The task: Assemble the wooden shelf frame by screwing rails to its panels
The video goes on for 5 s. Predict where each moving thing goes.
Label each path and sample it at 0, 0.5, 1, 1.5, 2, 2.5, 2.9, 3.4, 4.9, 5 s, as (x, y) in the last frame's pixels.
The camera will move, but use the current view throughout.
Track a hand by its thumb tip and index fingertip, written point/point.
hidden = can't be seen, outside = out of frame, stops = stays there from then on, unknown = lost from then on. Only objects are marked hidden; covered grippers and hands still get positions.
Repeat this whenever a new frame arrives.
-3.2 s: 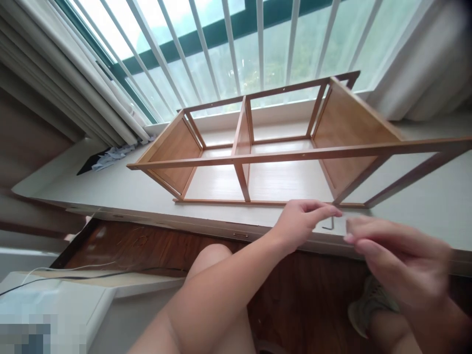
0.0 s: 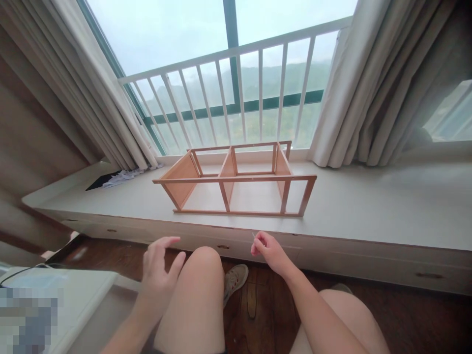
small metal hex key: (254, 237) (264, 243) (274, 249) (283, 216) (292, 183) (295, 181) stops
left hand: (187, 258)/(182, 244) (199, 250)/(199, 243) (236, 284)/(232, 286) (297, 196)/(305, 202) (293, 177)/(298, 184) (293, 177)/(299, 183) (294, 177)/(297, 181) (294, 178)/(301, 181) stops
right hand: (254, 240)/(256, 246) (262, 244)/(265, 250) (276, 253)/(280, 260) (296, 204)/(297, 213) (297, 193)/(300, 194) (298, 191)/(298, 192) (297, 188)/(298, 191) (303, 187)/(297, 193) (300, 192)/(306, 190) (300, 192)/(307, 189)

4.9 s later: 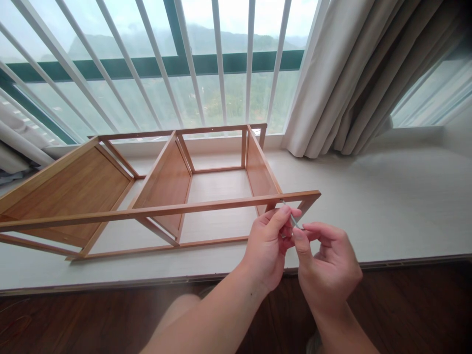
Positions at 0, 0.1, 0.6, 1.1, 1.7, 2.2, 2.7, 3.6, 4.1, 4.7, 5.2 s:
right hand: (296, 232)/(305, 228) (295, 232)/(307, 225) (294, 231)/(310, 223) (288, 232)/(291, 238) (292, 231)/(307, 224) (291, 231)/(294, 236) (292, 232)/(303, 226) (295, 231)/(303, 227) (288, 230)/(292, 232) (288, 230)/(297, 229) (288, 230)/(291, 232)

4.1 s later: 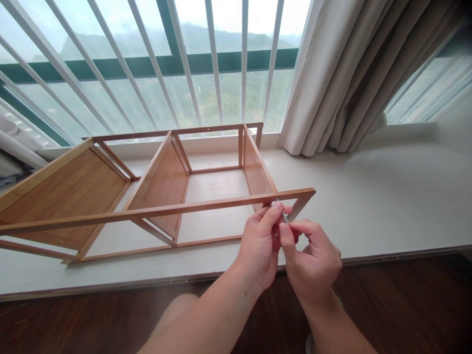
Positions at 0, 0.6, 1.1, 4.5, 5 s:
left hand: (279, 204)/(289, 213) (280, 205)/(291, 212) (279, 206)/(290, 214) outside/(260, 340) (278, 332)/(267, 321)

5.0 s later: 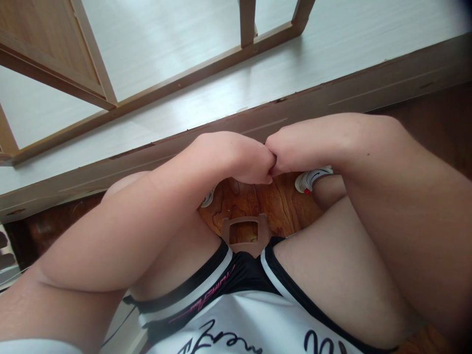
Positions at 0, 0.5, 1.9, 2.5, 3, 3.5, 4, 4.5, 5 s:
left hand: (269, 168)/(258, 165) (275, 188)/(268, 181) unknown

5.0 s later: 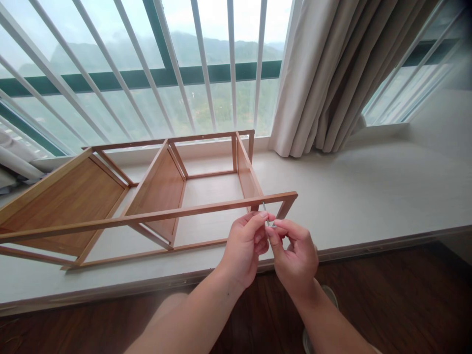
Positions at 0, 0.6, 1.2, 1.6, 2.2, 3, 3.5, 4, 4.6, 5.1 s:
small metal hex key: (268, 220) (267, 220) (268, 218) (266, 217) (268, 215) (267, 212) (267, 211) (266, 207) (265, 206) (268, 209)
left hand: (267, 213)/(275, 221) (267, 212)/(273, 219) (268, 211)/(273, 220) (266, 211)/(272, 220) (270, 213)/(273, 224) (270, 209)/(271, 222) (269, 207)/(269, 221) stops
right hand: (270, 234)/(277, 223) (271, 229)/(276, 224) (273, 228)/(276, 227) (268, 226)/(274, 229) (268, 229)/(275, 234) (273, 223)/(277, 215) (272, 220)/(271, 211) stops

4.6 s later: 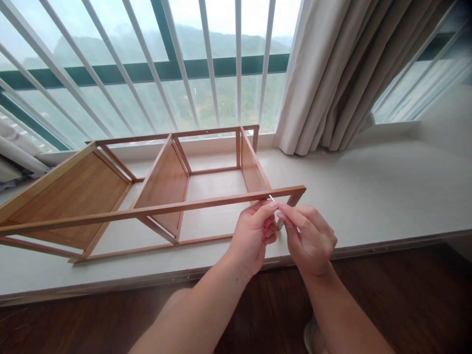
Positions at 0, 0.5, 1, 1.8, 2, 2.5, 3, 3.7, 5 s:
left hand: (278, 203)/(275, 214) (280, 204)/(277, 216) (276, 201)/(278, 210) (276, 199)/(280, 207) (275, 199)/(280, 206) (276, 200)/(280, 207) (278, 198)/(280, 206) (270, 207)/(272, 213) (265, 222)/(268, 229)
right hand: (282, 218)/(281, 206) (283, 217)/(282, 207) (278, 216)/(280, 214) (277, 215)/(274, 218) (277, 214)/(274, 220) (276, 213)/(275, 226) (280, 205)/(286, 233) (274, 207)/(283, 231) (283, 206)/(283, 229)

